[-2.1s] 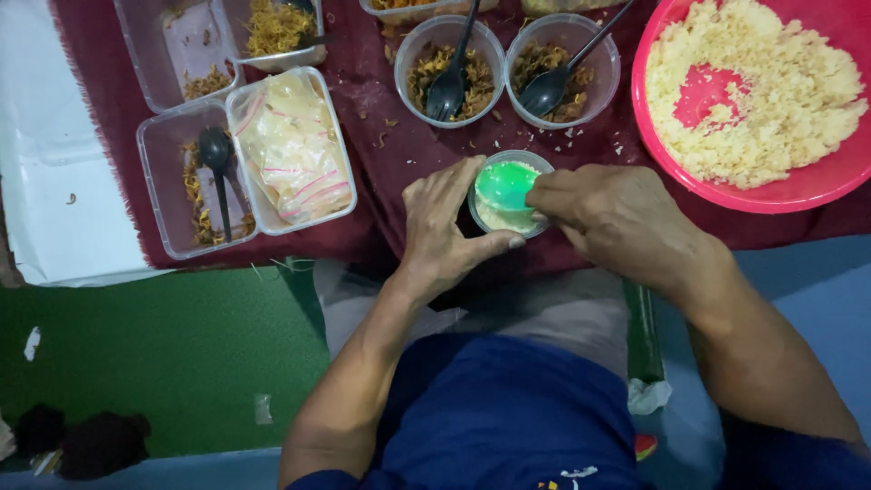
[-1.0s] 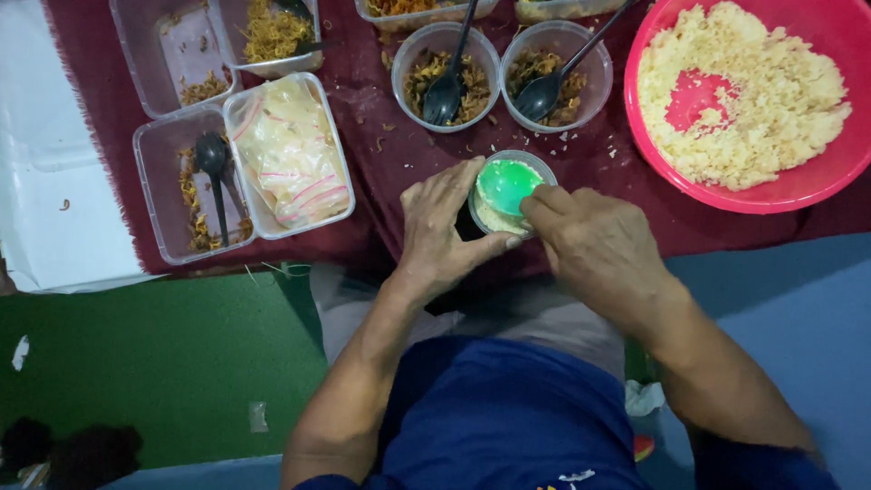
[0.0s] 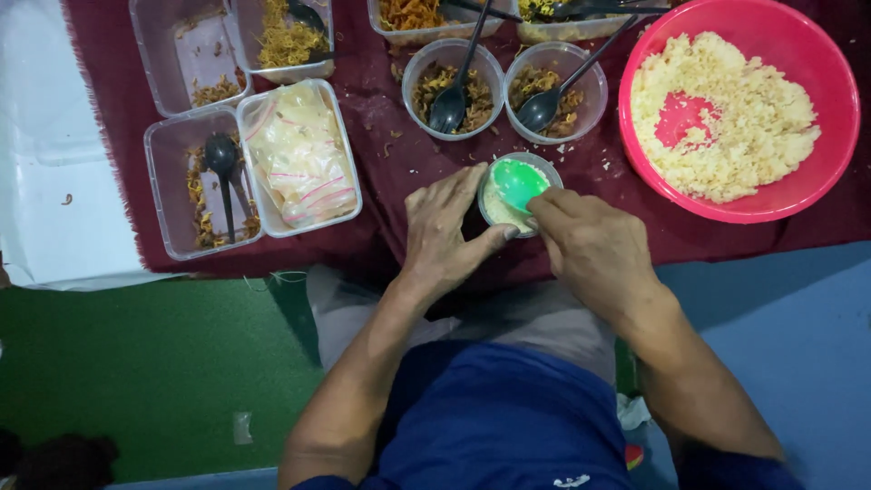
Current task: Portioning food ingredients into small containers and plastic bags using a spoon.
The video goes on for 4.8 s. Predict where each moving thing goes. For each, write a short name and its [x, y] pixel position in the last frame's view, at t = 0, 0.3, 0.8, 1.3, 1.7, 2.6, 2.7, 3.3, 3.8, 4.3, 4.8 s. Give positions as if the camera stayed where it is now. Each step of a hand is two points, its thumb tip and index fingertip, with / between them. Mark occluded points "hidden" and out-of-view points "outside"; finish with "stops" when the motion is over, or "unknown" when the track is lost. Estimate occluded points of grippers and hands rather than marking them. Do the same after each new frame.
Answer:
green plastic rice spoon: [529, 195] [526, 196] [519, 196] [530, 199] [525, 195] [529, 202] [528, 205] [547, 187] [531, 183] [529, 179] [524, 201]
left hand: [514, 233]/[483, 165] [514, 233]/[485, 162] [523, 249]/[476, 161] [522, 243]/[474, 158] [521, 236]/[488, 160] [517, 233]/[473, 157] [522, 236]/[473, 154] [538, 233]/[473, 148] [534, 232]/[486, 153] [532, 227]/[488, 153] [533, 242]/[481, 150]
right hand: [538, 219]/[532, 212] [541, 228]/[531, 215] [523, 222]/[514, 213] [534, 225]/[522, 213] [537, 225]/[527, 213] [533, 225]/[521, 215] [531, 229]/[520, 216] [545, 213]/[541, 196] [543, 209]/[540, 192] [550, 201]/[543, 195] [530, 221]/[519, 213]

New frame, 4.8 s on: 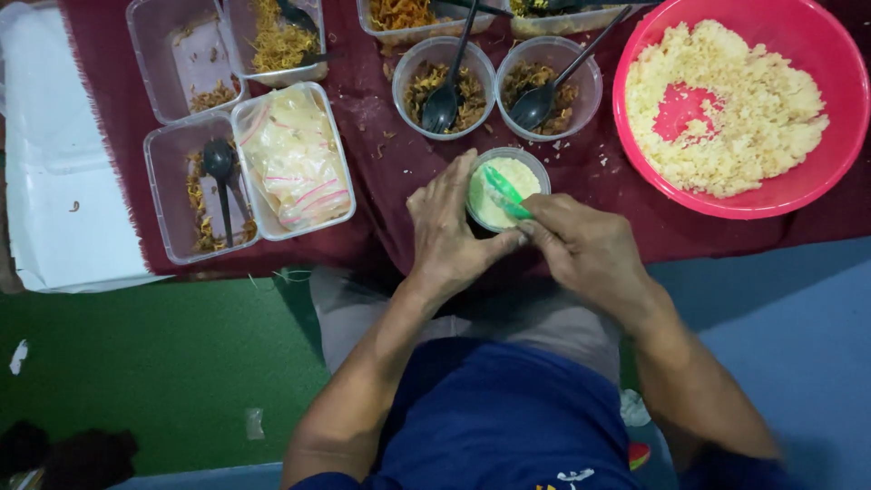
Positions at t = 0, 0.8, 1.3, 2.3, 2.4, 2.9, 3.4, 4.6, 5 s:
green plastic rice spoon: [516, 203] [515, 184] [520, 185] [532, 176] [528, 175] [522, 191] [530, 184] [527, 192] [519, 187]
left hand: [527, 243]/[471, 152] [524, 232]/[474, 156] [524, 232]/[470, 155] [524, 220]/[480, 151] [524, 219]/[480, 150] [521, 226]/[473, 155] [516, 221]/[474, 158] [529, 241]/[476, 153] [525, 235]/[480, 157]
right hand: [521, 223]/[510, 215] [533, 206]/[527, 201] [532, 211]/[518, 203] [542, 205]/[533, 197] [541, 207]/[536, 200] [526, 214]/[521, 207] [538, 211]/[532, 202] [534, 217]/[528, 204] [538, 222]/[532, 213]

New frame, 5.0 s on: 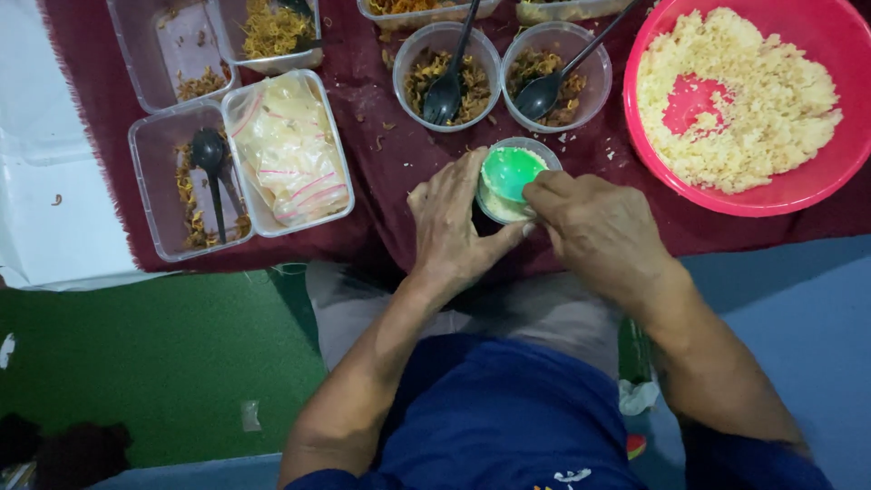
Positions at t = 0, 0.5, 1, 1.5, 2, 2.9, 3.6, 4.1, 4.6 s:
green plastic rice spoon: [524, 182] [528, 195] [536, 177] [528, 172] [531, 188] [584, 194] [739, 115] [739, 96] [723, 113]
left hand: [530, 232]/[485, 151] [531, 238]/[479, 150] [530, 221]/[483, 147] [529, 220]/[484, 149] [534, 235]/[472, 144] [526, 219]/[476, 149] [522, 223]/[471, 153] [528, 227]/[471, 152] [515, 216]/[476, 155]
right hand: [543, 218]/[538, 209] [537, 221]/[527, 212] [546, 203]/[544, 199] [548, 202]/[539, 195] [540, 207]/[527, 194] [588, 212]/[582, 203] [745, 143]/[755, 125] [746, 119]/[765, 135] [733, 139]/[745, 145]

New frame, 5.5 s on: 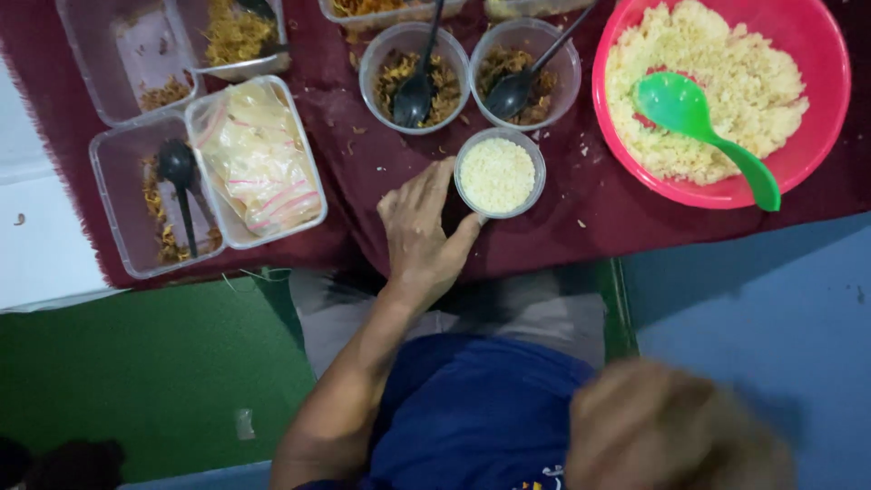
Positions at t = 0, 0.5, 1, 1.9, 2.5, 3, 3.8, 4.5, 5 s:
small clear cup of rice: [499, 173] [499, 173] [499, 173] [568, 164] stops
small clear zip bag with red strip: hidden hidden hidden hidden hidden hidden [256, 183] [223, 131] [383, 210]
left hand: [479, 216]/[452, 162] [479, 208]/[451, 150] [480, 213]/[453, 159] [492, 224]/[480, 179] [356, 204]/[350, 174] [292, 219]/[273, 164] [266, 190]/[259, 192] [195, 140]/[199, 140] [367, 218]/[374, 193]

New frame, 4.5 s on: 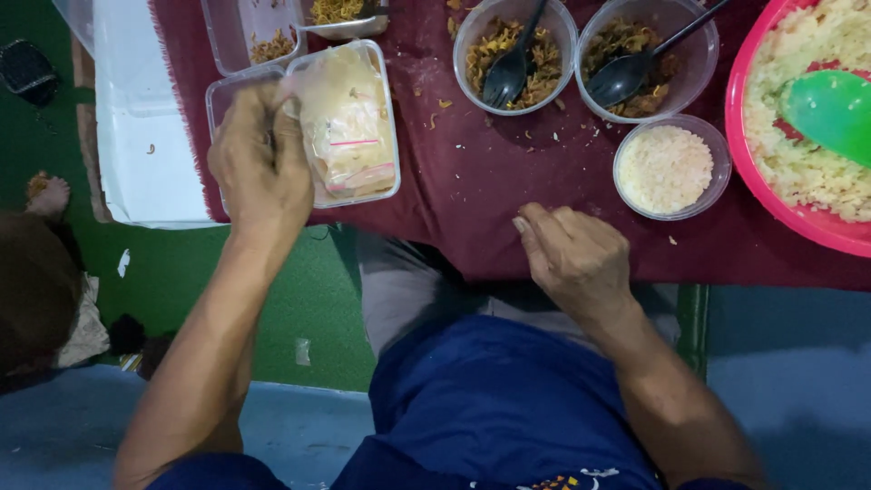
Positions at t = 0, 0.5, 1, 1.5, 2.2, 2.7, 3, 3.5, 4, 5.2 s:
small clear zip bag with red strip: [310, 98] [450, 198] [539, 205] [535, 209] [542, 203] [542, 208] [536, 215] [546, 214] [541, 215] [525, 200]
left hand: [284, 105]/[288, 104] [434, 202]/[444, 179] [522, 189]/[533, 170] [527, 193]/[525, 155] [519, 188]/[520, 166] [527, 198]/[530, 174] [516, 191]/[526, 182] [556, 226]/[542, 176] [579, 239]/[555, 191] [574, 206]/[552, 188]
right hand: [521, 215]/[525, 218] [516, 237]/[525, 203] [543, 228]/[534, 225] [553, 214]/[541, 214] [545, 212]/[533, 208] [548, 211]/[539, 215] [541, 211]/[530, 200] [543, 212]/[546, 209] [547, 218]/[548, 216] [544, 207]/[552, 227]

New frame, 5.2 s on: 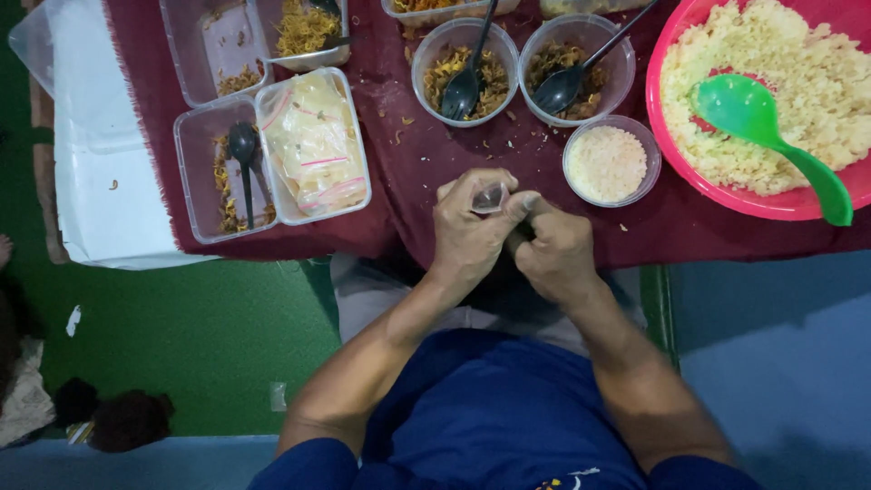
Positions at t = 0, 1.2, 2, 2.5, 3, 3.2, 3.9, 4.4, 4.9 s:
small clear zip bag with red strip: [490, 200] [476, 179] [474, 180] [473, 181] [466, 180] stops
black plastic spoon: [472, 65] [472, 65] [472, 65] [474, 64] [459, 46] [457, 45] [482, 49] [492, 50] [496, 49]
left hand: [534, 199]/[512, 185] [513, 167]/[492, 166] [508, 175]/[488, 185] [504, 174]/[485, 187] [497, 170]/[477, 188] [496, 170]/[476, 190] [493, 168]/[481, 176] [494, 167]/[480, 172] [506, 177]/[479, 178]
right hand: [508, 206]/[517, 224] [507, 219]/[505, 229] [544, 50]/[566, 51] outside outside/[472, 19] [452, 35]/[447, 14] [479, 35]/[480, 13] [497, 14]/[523, 37] [501, 11]/[525, 39]

